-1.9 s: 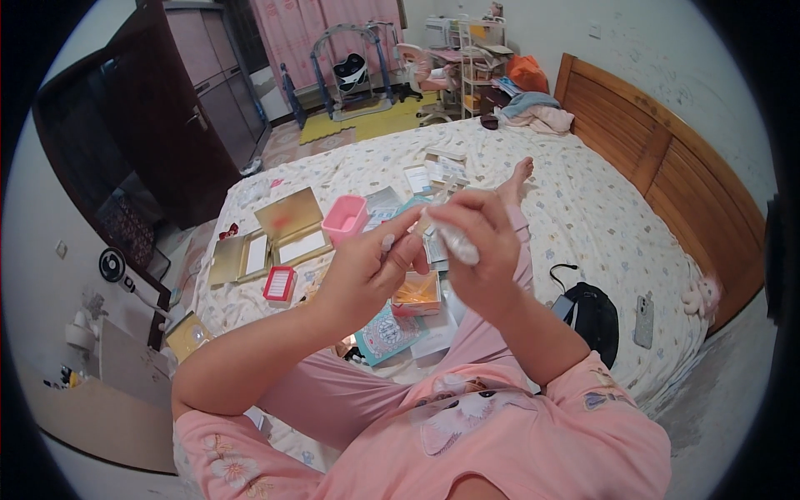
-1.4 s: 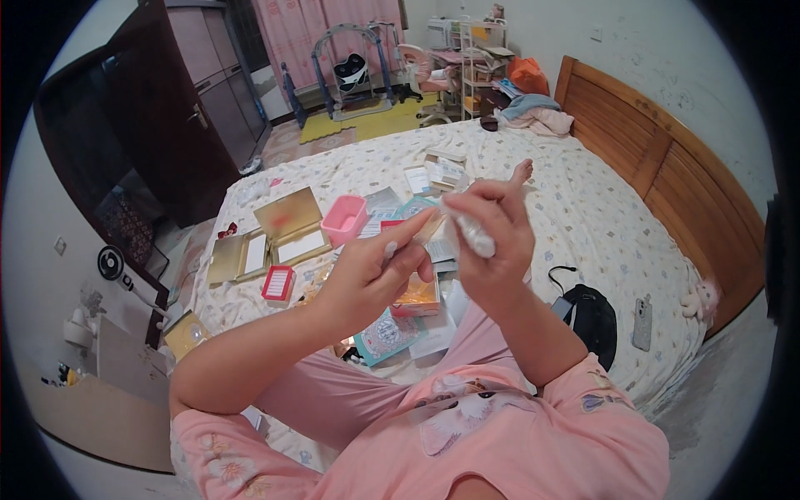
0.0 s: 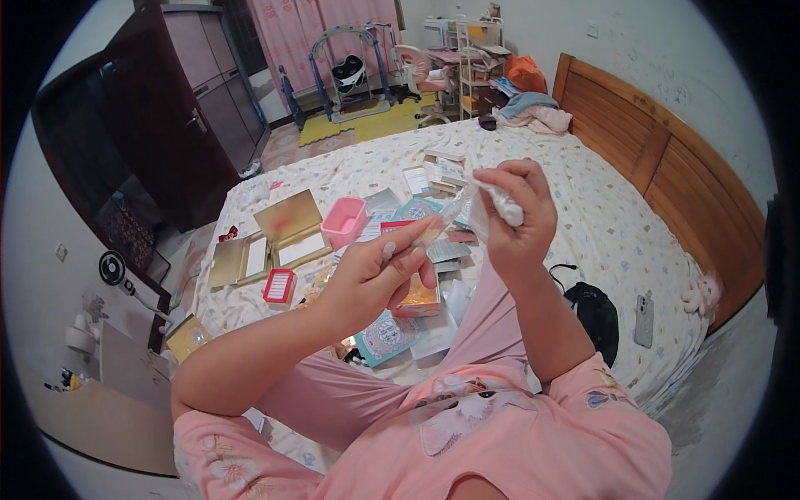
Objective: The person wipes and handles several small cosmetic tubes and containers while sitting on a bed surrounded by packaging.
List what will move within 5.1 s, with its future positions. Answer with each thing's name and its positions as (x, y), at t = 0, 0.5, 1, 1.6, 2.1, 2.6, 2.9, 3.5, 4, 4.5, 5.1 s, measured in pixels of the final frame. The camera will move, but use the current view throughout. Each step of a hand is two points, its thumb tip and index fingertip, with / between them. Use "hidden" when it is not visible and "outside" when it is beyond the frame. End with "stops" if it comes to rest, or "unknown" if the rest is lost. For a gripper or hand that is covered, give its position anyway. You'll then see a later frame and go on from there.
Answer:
white wipe: (498, 205) (474, 226) (480, 234) (441, 220) (442, 218) (467, 215) (497, 213) (469, 224) (455, 252) (446, 264) (447, 266)
small clear tube with peach contents: (440, 224) (437, 225) (438, 219) hidden hidden (423, 232) (441, 221) (433, 228) (428, 236) hidden hidden
left hand: (418, 251)/(432, 219) (418, 253)/(434, 220) (419, 246)/(436, 217) (385, 247)/(396, 202) (400, 238)/(382, 187) (418, 255)/(428, 229) (426, 257)/(443, 237) (423, 259)/(441, 226) (422, 259)/(439, 227) (418, 257)/(438, 222) (421, 262)/(441, 229)
right hand: (485, 197)/(480, 174) (468, 222)/(461, 186) (471, 227)/(470, 204) (435, 219)/(431, 207) (424, 213)/(420, 202) (447, 209)/(439, 199) (481, 201)/(479, 182) (463, 223)/(454, 192) (442, 251)/(440, 221) (435, 268)/(430, 237) (437, 272)/(433, 239)

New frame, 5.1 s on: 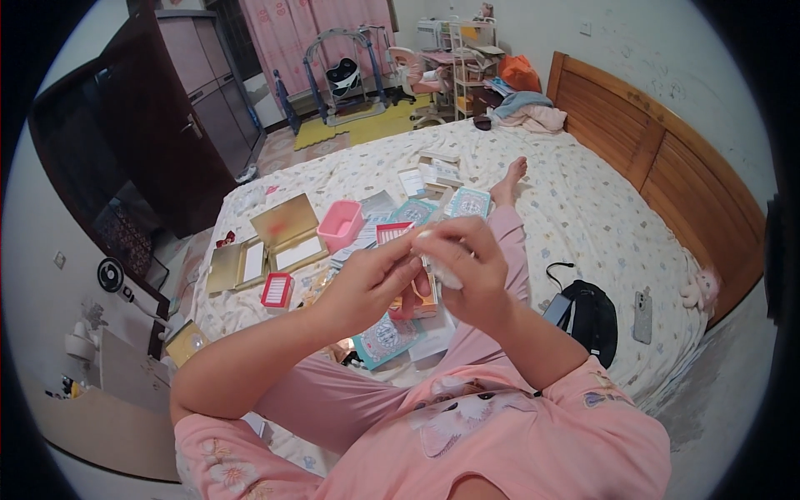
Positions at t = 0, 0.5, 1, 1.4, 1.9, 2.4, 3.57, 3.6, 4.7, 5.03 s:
white wipe: (441, 267) (481, 225) (488, 223) (447, 266) (445, 268) (466, 231) (464, 234) (461, 239) (469, 230) (442, 262)
small clear tube with peach contents: hidden (438, 242) (437, 228) (422, 241) (428, 233) (433, 241) (428, 237) (427, 237) (426, 235) (419, 235)
right hand: (432, 274)/(426, 241) (464, 215)/(459, 199) (475, 211)/(472, 195) (435, 262)/(426, 235) (432, 265)/(424, 244) (449, 228)/(443, 201) (446, 237)/(438, 211) (446, 238)/(438, 210) (451, 228)/(440, 202) (432, 265)/(418, 239)

